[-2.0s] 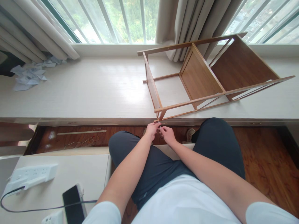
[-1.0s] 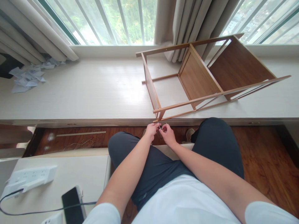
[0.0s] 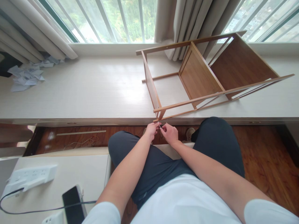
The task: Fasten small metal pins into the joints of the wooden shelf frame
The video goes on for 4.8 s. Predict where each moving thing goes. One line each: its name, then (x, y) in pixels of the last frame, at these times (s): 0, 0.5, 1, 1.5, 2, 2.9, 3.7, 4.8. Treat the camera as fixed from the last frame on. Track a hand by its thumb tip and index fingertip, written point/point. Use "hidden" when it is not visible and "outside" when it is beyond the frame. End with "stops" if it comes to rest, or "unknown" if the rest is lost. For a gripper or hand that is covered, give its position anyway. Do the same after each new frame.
small metal screwdriver: (161, 126) (161, 127) (161, 127) (160, 126) (160, 126) (160, 126) (159, 129) (176, 129)
wooden shelf frame: (202, 73) (202, 73) (202, 74) (202, 74) (202, 73) (202, 73) (201, 76) (186, 83)
left hand: (161, 122)/(161, 124) (161, 122)/(160, 124) (161, 122)/(161, 123) (160, 122)/(161, 123) (160, 121)/(160, 123) (160, 122)/(160, 123) (159, 121)/(159, 122) (169, 111)/(169, 112)
right hand: (162, 128)/(163, 129) (161, 129)/(162, 129) (159, 128)/(162, 131) (160, 126)/(160, 130) (160, 126)/(160, 129) (159, 126)/(159, 129) (159, 128)/(160, 133) (177, 131)/(178, 135)

